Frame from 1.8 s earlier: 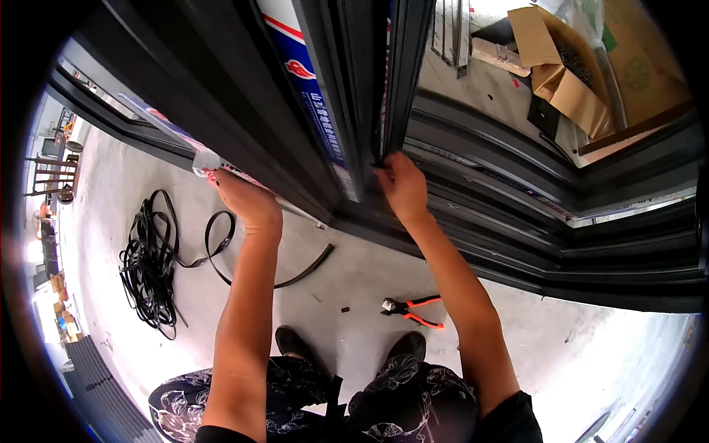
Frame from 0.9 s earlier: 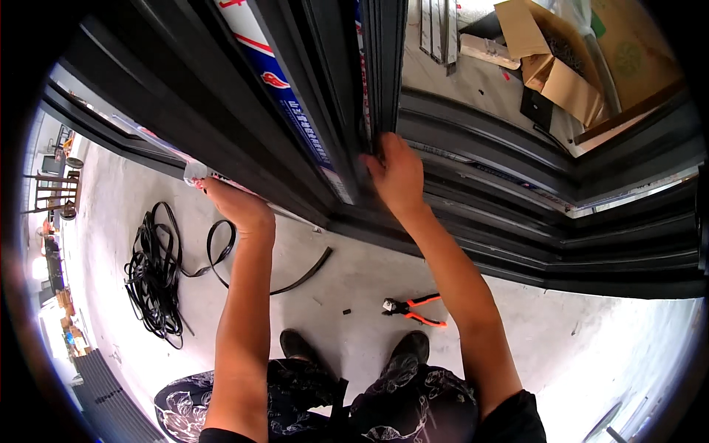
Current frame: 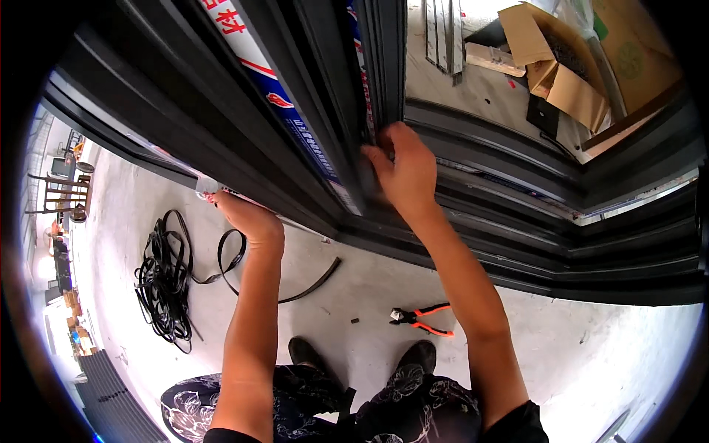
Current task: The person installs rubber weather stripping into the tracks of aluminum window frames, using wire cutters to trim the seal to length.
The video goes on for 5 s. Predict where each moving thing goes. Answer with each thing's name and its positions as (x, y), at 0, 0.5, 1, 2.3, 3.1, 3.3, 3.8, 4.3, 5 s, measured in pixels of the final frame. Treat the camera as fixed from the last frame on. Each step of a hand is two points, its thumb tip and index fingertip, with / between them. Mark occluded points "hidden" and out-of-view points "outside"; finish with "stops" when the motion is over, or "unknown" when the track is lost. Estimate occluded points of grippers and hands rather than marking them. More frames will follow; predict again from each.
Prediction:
long black rubber weather strip: (222, 270) (222, 270) (222, 270) (222, 270) (222, 270) (275, 300) (349, 304) (384, 302) (414, 228)
left hand: (215, 183)/(229, 161) (215, 185)/(227, 162) (212, 183)/(225, 160) (224, 170)/(243, 149) (283, 289)/(282, 281) (301, 300)/(299, 290) (328, 315)/(330, 307) (356, 314)/(363, 302) (323, 280)/(322, 276)
right hand: (368, 149)/(386, 141) (366, 136)/(384, 129) (358, 122)/(384, 124) (374, 179)/(390, 172) (370, 316)/(371, 305) (362, 336)/(363, 326) (355, 310)/(363, 308) (404, 290)/(408, 292) (582, 228)/(579, 238)

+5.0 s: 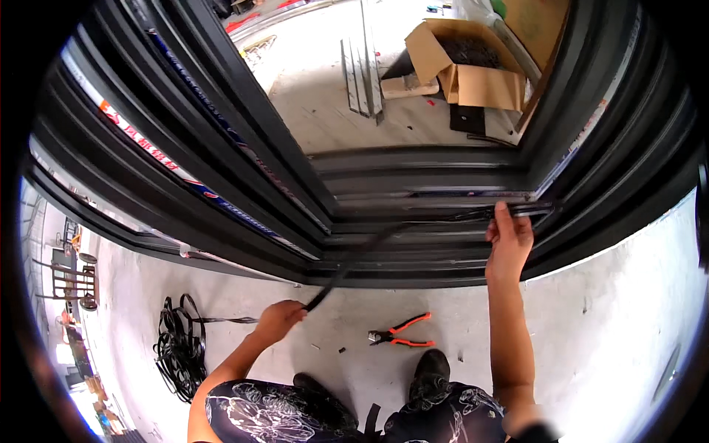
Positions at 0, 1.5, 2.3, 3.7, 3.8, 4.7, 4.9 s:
long black rubber weather strip: (357, 255) (362, 306) (356, 309) (341, 311) (340, 313) (290, 310) (306, 271)
left hand: (304, 317)/(303, 314) (383, 277)/(373, 287) (258, 332)/(254, 331) (330, 303)/(334, 297) (327, 301)/(332, 296) (125, 285)/(129, 279) (101, 285)/(105, 280)
right hand: (502, 203)/(504, 213) (448, 219)/(451, 217) (439, 271)/(440, 277) (338, 299)/(338, 284) (337, 301)/(337, 289) (527, 304)/(527, 305) (603, 289)/(604, 299)

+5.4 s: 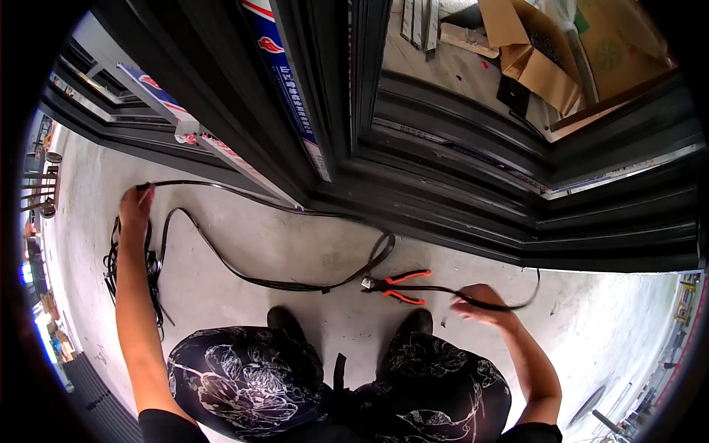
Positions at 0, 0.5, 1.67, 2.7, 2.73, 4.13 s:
long black rubber weather strip: (332, 217) (319, 232) (316, 237) (254, 243) (274, 248) (643, 96)
left hand: (133, 185)/(140, 182) (299, 233)/(305, 230) (167, 175)/(176, 171) (245, 270)/(259, 268) (273, 288)/(284, 281) unknown
right hand: (460, 307)/(460, 300) (359, 252)/(359, 229) (460, 279)/(466, 280) (512, 288)/(516, 280) (501, 290)/(506, 282) (582, 245)/(577, 235)

